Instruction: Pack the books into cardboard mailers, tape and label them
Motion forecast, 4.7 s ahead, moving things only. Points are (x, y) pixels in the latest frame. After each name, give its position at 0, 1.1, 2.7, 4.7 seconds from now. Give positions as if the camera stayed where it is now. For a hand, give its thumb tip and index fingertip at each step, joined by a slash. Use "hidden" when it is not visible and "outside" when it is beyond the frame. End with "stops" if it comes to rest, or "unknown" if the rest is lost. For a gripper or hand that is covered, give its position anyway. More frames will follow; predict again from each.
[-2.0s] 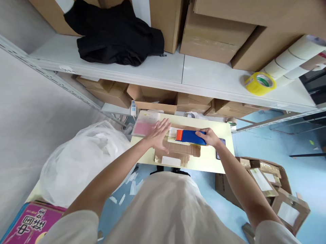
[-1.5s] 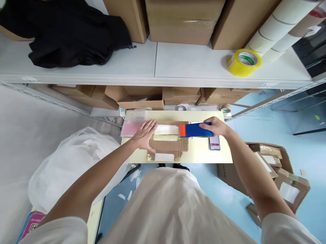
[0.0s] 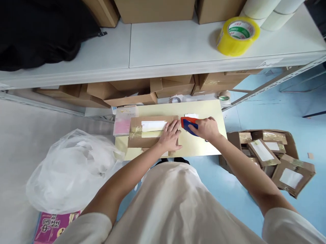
blue and orange tape dispenser: (191, 125) (192, 144) (188, 147) (188, 147)
left hand: (181, 148)/(180, 133) (150, 144)/(149, 129) (131, 142)/(131, 133) (152, 146)/(138, 124)
right hand: (188, 127)/(195, 129) (187, 151)/(191, 142) unknown

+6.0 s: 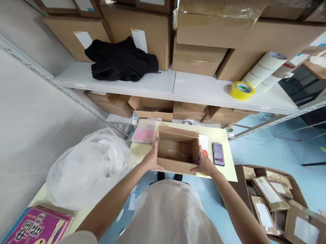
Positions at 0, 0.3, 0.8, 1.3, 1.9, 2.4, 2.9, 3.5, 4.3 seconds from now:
small cardboard box with white labels: (178, 148) (179, 145) (179, 146) (178, 144) (176, 141) (176, 146) (175, 144) (175, 143) (177, 141)
pink plastic-wrapped books: (145, 131) (145, 131) (146, 132) (146, 132) (129, 113) (179, 131) (176, 144) (175, 144) (174, 138)
left hand: (163, 171)/(155, 141) (160, 149)/(157, 137) (145, 140)/(139, 136) (141, 137)/(139, 136) (117, 128)/(113, 122) (159, 132)/(163, 125) (163, 139)/(168, 134) (164, 140)/(169, 136) (155, 142)/(152, 127)
right hand: (191, 171)/(200, 145) (191, 166)/(201, 142) (192, 166)/(201, 144) (190, 165)/(200, 143) (188, 162)/(198, 141) (188, 162)/(197, 141) (190, 162)/(197, 140) (190, 163)/(196, 140) (205, 141)/(209, 136)

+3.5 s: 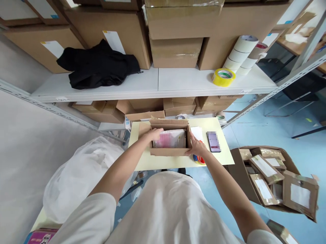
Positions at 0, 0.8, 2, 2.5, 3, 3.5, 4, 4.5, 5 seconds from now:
blue and orange tape dispenser: (199, 159) (199, 159) (199, 159) (199, 159) (199, 159) (199, 159) (199, 159) (200, 151) (191, 124)
left hand: (158, 137)/(163, 133) (148, 140)/(144, 127) (152, 139)/(151, 134) (152, 142)/(150, 134) (154, 147)/(149, 136) (157, 150)/(150, 136) (168, 154)/(159, 134) (170, 152)/(160, 136) (169, 151)/(160, 136)
right hand: (187, 154)/(189, 131) (197, 131)/(201, 126) (188, 138)/(191, 130) (185, 133)/(189, 120) (184, 137)/(186, 130) (184, 134)/(187, 133) (197, 134)/(196, 132) (194, 157)/(197, 158) (198, 124)/(203, 131)

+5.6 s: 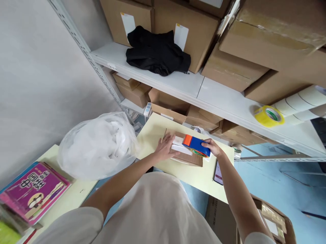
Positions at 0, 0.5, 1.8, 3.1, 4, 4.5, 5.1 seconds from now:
small cardboard box with white labels: (183, 149) (182, 147) (182, 147) (171, 143) stops
blue and orange tape dispenser: (197, 146) (198, 145) (196, 146) (205, 153) (212, 156) (205, 152) (211, 164)
left hand: (177, 152)/(174, 136) (184, 141)/(186, 143) unknown
right hand: (201, 144)/(203, 148) (202, 145)/(206, 150) (200, 147)/(206, 150) (206, 155)/(210, 158) (213, 157)/(217, 162) (198, 150)/(203, 149) (209, 163)/(213, 168)

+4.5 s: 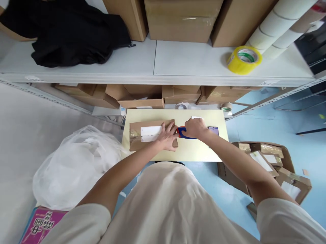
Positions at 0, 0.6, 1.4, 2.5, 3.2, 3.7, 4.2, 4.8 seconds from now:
small cardboard box with white labels: (153, 135) (152, 137) (153, 137) (153, 137) (154, 132) (162, 127) (175, 124) (175, 125)
blue and orange tape dispenser: (186, 132) (197, 140) (193, 144) (191, 145) (191, 145) (196, 143) (201, 136) (201, 137)
left hand: (176, 149)/(179, 136) (177, 150)/(178, 137) (128, 137)/(128, 130) (139, 124)/(141, 129) (141, 136)/(138, 125) (170, 129)/(172, 120) (183, 125)/(184, 119) (201, 127)/(196, 128)
right hand: (181, 132)/(187, 127) (196, 138)/(203, 140) (190, 150)/(192, 143) (175, 129)/(175, 130) (174, 140)/(180, 134) (188, 149)/(192, 149) (201, 144)/(200, 147) (204, 144)/(201, 148)

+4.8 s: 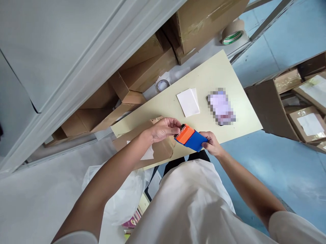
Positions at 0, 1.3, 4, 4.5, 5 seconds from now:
small cardboard box with white labels: (144, 145) (144, 145) (146, 143) (146, 152) (147, 148)
blue and orange tape dispenser: (191, 138) (195, 140) (166, 127) (166, 133) (195, 157)
left hand: (181, 131)/(180, 127) (180, 127)/(176, 125) (138, 120)/(136, 119) (148, 127)/(149, 120) (148, 125)/(147, 119)
right hand: (200, 144)/(201, 145) (202, 141)/(204, 148) (169, 115)/(167, 122) (171, 131)/(169, 119) (205, 161)/(196, 143)

